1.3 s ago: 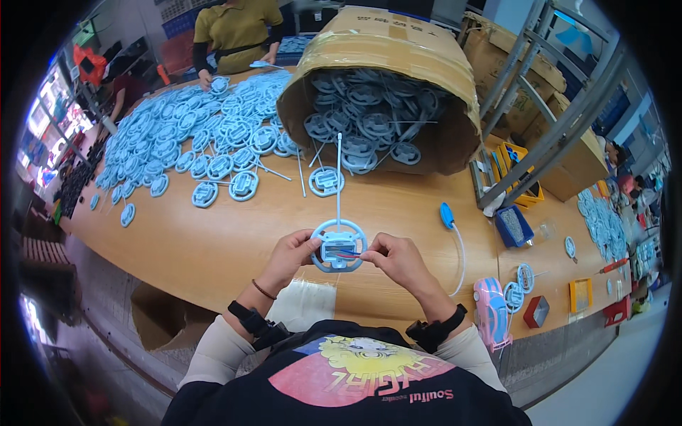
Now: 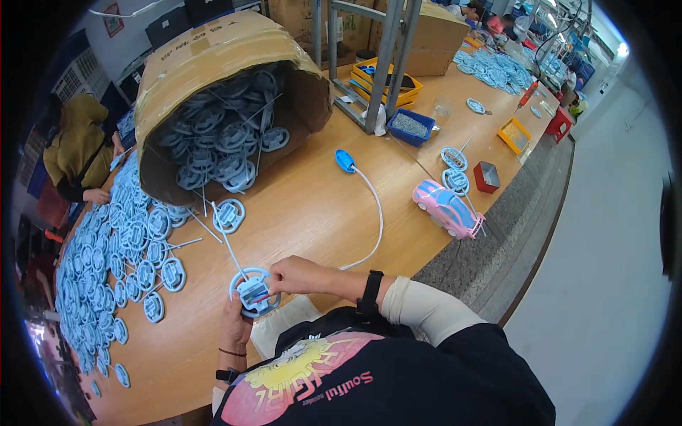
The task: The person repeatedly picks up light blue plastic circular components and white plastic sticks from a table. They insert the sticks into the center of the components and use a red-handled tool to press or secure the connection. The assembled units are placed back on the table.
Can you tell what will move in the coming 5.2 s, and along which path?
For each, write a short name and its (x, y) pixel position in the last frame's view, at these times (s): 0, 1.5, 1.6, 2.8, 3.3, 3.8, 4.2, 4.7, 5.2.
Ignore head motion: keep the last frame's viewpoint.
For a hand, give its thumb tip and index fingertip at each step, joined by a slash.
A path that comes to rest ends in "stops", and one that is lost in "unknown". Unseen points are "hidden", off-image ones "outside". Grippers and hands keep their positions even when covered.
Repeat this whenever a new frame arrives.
red and blue wire test probe: (266, 296) (256, 254) (255, 253) (262, 254) (269, 275) (269, 276) (269, 277) (264, 266) (303, 279)
light blue wheel with antenna stick: (228, 216) (228, 216) (228, 216) (265, 267) (259, 272) (258, 278) (256, 280) (251, 264) (161, 302)
left hand: (232, 291)/(246, 276) (251, 248)/(268, 242) (251, 247)/(268, 241) (247, 272)/(253, 264) (239, 277)/(244, 266) (235, 280)/(246, 273) (233, 281)/(250, 271) (229, 266)/(238, 259) (148, 302)/(152, 295)
right hand: (272, 293)/(282, 287) (271, 253)/(272, 257) (271, 253)/(272, 256) (283, 249)/(279, 241) (289, 265)/(288, 260) (286, 270)/(287, 265) (283, 275)/(283, 268) (275, 268)/(278, 263) (319, 275)/(319, 271)

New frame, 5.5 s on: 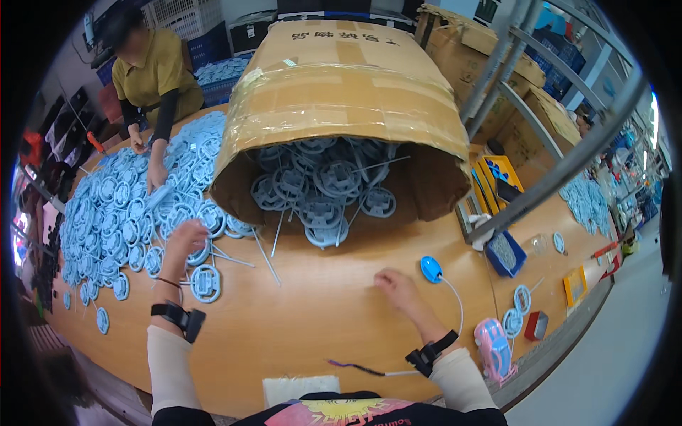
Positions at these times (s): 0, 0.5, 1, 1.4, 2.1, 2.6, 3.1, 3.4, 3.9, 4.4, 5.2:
large taped cardboard box: (341, 122) (341, 122) (341, 122) (341, 122) (341, 122) (334, 116) (336, 134) (341, 146) (337, 133) (343, 136) (343, 136)
bunch of light blue plastic wheels: (325, 183) (333, 225) (331, 210) (333, 215) (331, 205) (315, 244) (315, 244) (315, 244) (315, 244) (337, 238) (344, 237)
left hand: (191, 225)/(197, 220) (273, 170)/(266, 155) (285, 165)/(275, 152) (295, 168)/(284, 156) (307, 198)/(289, 170) (244, 162)/(216, 139) (200, 159)/(205, 131) (212, 195)/(211, 168) (246, 210)/(239, 189) (271, 196)/(258, 179) (328, 210)/(300, 182)
right hand: (377, 281)/(379, 279) (405, 166)/(410, 162) (387, 156)/(392, 148) (391, 159)/(395, 149) (391, 164)/(397, 148) (400, 104)/(394, 110) (395, 122)/(393, 136) (442, 159)/(432, 149) (408, 181)/(412, 155) (415, 176)/(421, 163) (390, 183)/(395, 170)

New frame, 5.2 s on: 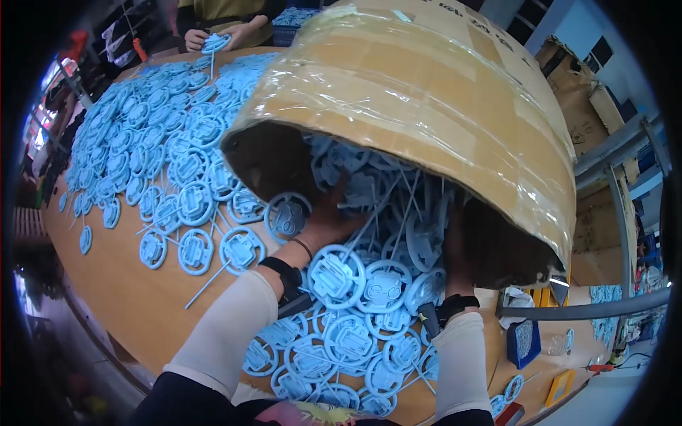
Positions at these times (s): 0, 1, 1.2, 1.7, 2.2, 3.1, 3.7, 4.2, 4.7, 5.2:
red and blue wire test probe: hidden hidden hidden outside outside outside (262, 421) (258, 403) (270, 407) (282, 408)
bunch of light blue plastic wheels: (373, 266) (361, 331) stops
light blue wheel with antenna stick: hidden (249, 351) (249, 351) (197, 391) (251, 380) (247, 378) (247, 368) (255, 349) (149, 227) hidden
light blue wheel with antenna stick: hidden hidden hidden hidden hidden hidden hidden hidden (287, 293) (260, 323)
left hand: (364, 219)/(342, 171) (244, 354)/(236, 335) (245, 350)/(236, 335) (188, 389)/(188, 374) (221, 373)/(233, 362) (212, 383)/(230, 370) (210, 367)/(238, 361) (220, 340)/(240, 334) (250, 248)/(256, 218) (247, 307)/(260, 304)
right hand: (448, 216)/(458, 200) (341, 422)/(343, 417) (338, 414)/(341, 405) outside outside outside (273, 425)/(281, 416) (270, 402)/(280, 395) (297, 398)/(304, 395) (300, 397)/(314, 387)

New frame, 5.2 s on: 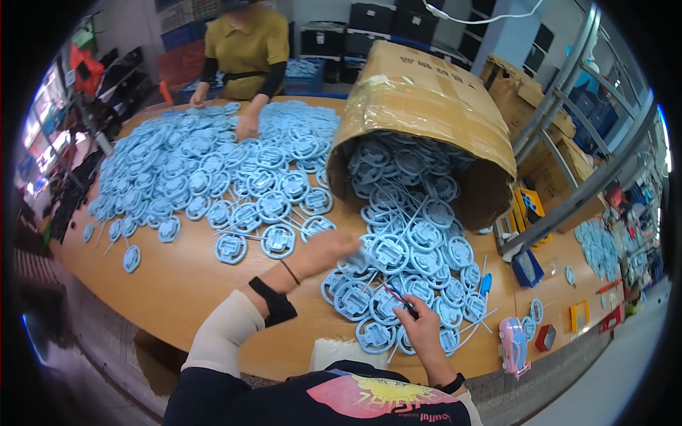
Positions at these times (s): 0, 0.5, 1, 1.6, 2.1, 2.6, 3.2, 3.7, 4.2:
red and blue wire test probe: (396, 297) (463, 279) (426, 313) (416, 318) (397, 328) (416, 320) (411, 323) (415, 328) (409, 323)
light blue wheel with antenna stick: (360, 257) (424, 290) (403, 299) (401, 305) (383, 314) (271, 217) hidden hidden hidden
light blue wheel with antenna stick: hidden hidden hidden hidden hidden (363, 304) (360, 309) (406, 328) (429, 330)
left hand: (346, 253)/(357, 246) (388, 301)/(378, 273) (381, 290)/(387, 284) (374, 295)/(381, 288) (364, 299)/(377, 294) (238, 220)/(248, 214) (335, 291)/(332, 286) (342, 287)/(349, 286) (372, 301)/(374, 291)
right hand: (396, 309)/(402, 303) (446, 296)/(440, 304) (438, 321)/(443, 318) (427, 325)/(432, 321) (406, 335)/(409, 331) (425, 327)/(428, 326) (420, 331)/(423, 331) (425, 335)/(429, 332) (419, 332)/(423, 328)

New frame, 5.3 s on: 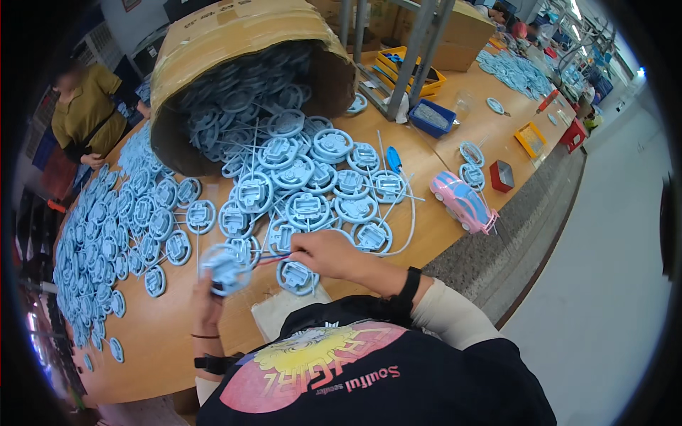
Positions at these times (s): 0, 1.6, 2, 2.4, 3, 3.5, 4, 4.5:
red and blue wire test probe: (279, 257) (301, 232) (299, 239) (283, 254) (285, 250) (293, 240) (267, 256) (278, 258)
light blue wheel with antenna stick: hidden (280, 226) (279, 229) (264, 242) (185, 251) hidden hidden hidden
light blue wheel with antenna stick: hidden hidden hidden hidden (250, 241) (246, 242) (218, 264) (252, 265)
left hand: (199, 266)/(212, 252) (251, 223)/(262, 219) (249, 234)/(259, 226) (237, 242)/(256, 229) (164, 259)/(176, 243) (239, 238)/(239, 241) (221, 257)/(226, 250) (228, 258)/(240, 250)
right hand: (293, 257)/(299, 251) (315, 237)/(322, 231) (316, 242)/(322, 236) (299, 256)/(305, 251) (297, 253)/(304, 248) (310, 244)/(316, 238) (282, 255)/(288, 249) (293, 258)/(299, 251)

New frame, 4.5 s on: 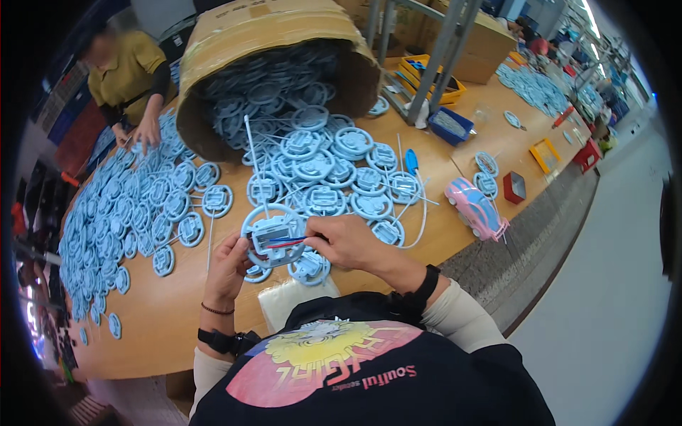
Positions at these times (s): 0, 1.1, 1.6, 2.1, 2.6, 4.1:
red and blue wire test probe: (293, 242) (297, 232) (301, 230) (288, 238) (294, 238) (322, 217)
light blue wheel with antenna stick: (257, 269) (257, 269) (250, 280) (256, 232) (277, 229) hidden
light blue wheel with antenna stick: hidden (295, 230) (295, 230) (295, 230) hidden (306, 261)
left hand: (243, 238)/(255, 233) (206, 235)/(210, 229) (249, 277)/(246, 261) (228, 233)/(238, 229) (250, 233)/(261, 227) (296, 253)/(295, 237)
right hand: (308, 243)/(314, 237) (311, 236)/(317, 231) (316, 233)/(321, 230) (302, 242)/(309, 237) (309, 242)/(315, 237) (337, 223)/(343, 221)

